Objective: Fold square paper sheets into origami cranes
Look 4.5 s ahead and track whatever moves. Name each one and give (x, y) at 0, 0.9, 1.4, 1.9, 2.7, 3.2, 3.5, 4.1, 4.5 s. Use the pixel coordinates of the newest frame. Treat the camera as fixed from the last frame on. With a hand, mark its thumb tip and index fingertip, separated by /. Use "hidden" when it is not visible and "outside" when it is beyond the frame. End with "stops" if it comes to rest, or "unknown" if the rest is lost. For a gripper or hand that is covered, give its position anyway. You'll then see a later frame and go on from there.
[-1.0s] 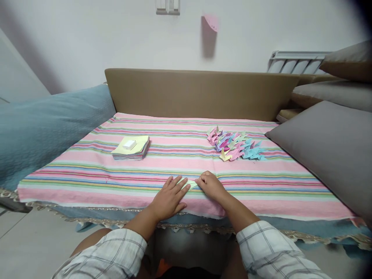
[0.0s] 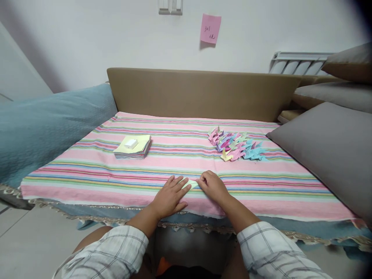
pale green folded origami paper: (191, 184) (185, 183) (180, 186) (179, 186) (179, 186) (179, 186) (179, 186) (180, 185) (186, 187)
left hand: (186, 204)/(192, 187) (186, 205)/(192, 187) (174, 184)/(175, 183) (171, 185)/(174, 184) (167, 185)/(167, 187) (168, 186)/(171, 186) (167, 187)/(172, 187) (164, 186)/(167, 190) (179, 208)/(186, 185)
right hand: (199, 180)/(200, 183) (196, 193)/(185, 181) (187, 198)/(181, 184) (186, 197)/(182, 184) (186, 197)/(182, 185) (185, 196)/(182, 185) stops

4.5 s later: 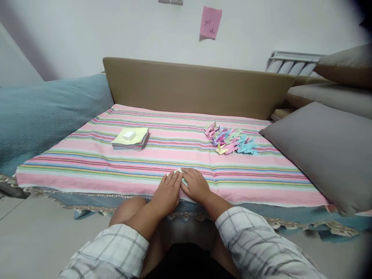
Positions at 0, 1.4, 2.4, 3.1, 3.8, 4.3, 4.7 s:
pale green folded origami paper: (182, 177) (184, 168) (192, 168) (193, 168) (190, 167) (188, 167) (190, 167)
left hand: (175, 196)/(182, 176) (183, 193)/(186, 172) (189, 182)/(190, 169) stops
right hand: (182, 183)/(179, 175) (189, 170)/(187, 166) (200, 170)/(198, 164) (196, 177)/(194, 171) (187, 177)/(185, 165) (186, 177)/(190, 163) unknown

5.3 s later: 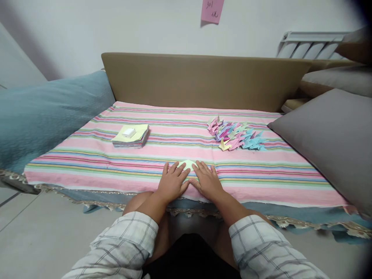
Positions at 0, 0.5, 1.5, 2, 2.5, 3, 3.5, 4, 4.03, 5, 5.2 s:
left hand: (189, 181)/(191, 170) (188, 181)/(191, 171) (185, 181)/(181, 169) (183, 179)/(187, 171) (184, 180)/(189, 172) (183, 180)/(188, 172) (182, 179)/(186, 163) (184, 180)/(189, 171) (185, 179)/(188, 171) (186, 171)/(183, 173) (186, 170)/(182, 173)

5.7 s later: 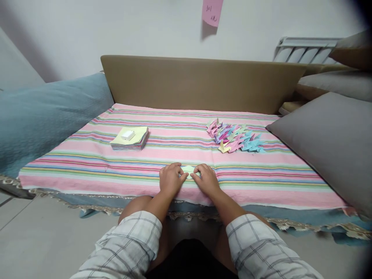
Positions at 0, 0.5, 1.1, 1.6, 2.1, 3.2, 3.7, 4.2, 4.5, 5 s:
left hand: (186, 173)/(183, 176) (185, 176)/(189, 176) (183, 179)/(188, 178) (190, 184)/(194, 174) (197, 190)/(194, 177) (180, 179)/(187, 179) (186, 179)/(185, 179) (185, 176)/(183, 179) (185, 175)/(184, 179) (182, 176)/(187, 176)

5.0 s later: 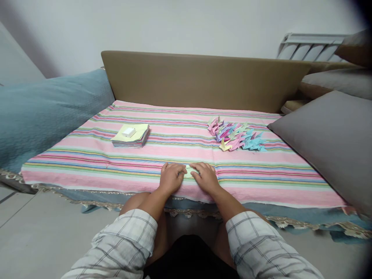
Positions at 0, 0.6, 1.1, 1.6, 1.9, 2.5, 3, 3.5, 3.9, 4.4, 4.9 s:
left hand: (182, 173)/(187, 173) (180, 178)/(187, 176) (185, 185)/(192, 178) (185, 183)/(191, 177) (184, 184)/(189, 176) (179, 179)/(185, 172) (185, 176)/(187, 174) (185, 173)/(185, 174) (185, 174)/(183, 170) (184, 173)/(182, 171) (183, 173)/(182, 167)
right hand: (192, 172)/(189, 166) (192, 173)/(188, 169) (195, 171)/(190, 168) (197, 171)/(192, 168) (196, 172)/(190, 169) (189, 182)/(187, 174) (190, 177)/(188, 170) (191, 168)/(189, 168) (190, 169)/(188, 170) (190, 172)/(187, 170) (189, 174)/(186, 174)

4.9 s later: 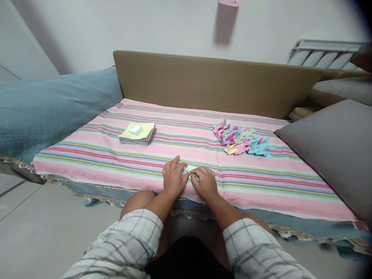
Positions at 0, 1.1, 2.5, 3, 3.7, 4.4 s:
left hand: (187, 173)/(186, 167) (188, 172)/(187, 170) (186, 181)/(194, 177) (184, 179)/(191, 174) (185, 175)/(188, 169) (182, 175)/(185, 175)
right hand: (193, 175)/(190, 174) (195, 181)/(194, 179) (208, 184)/(210, 188) (195, 185)/(192, 178) (189, 176)/(190, 174) (189, 175)/(190, 174)

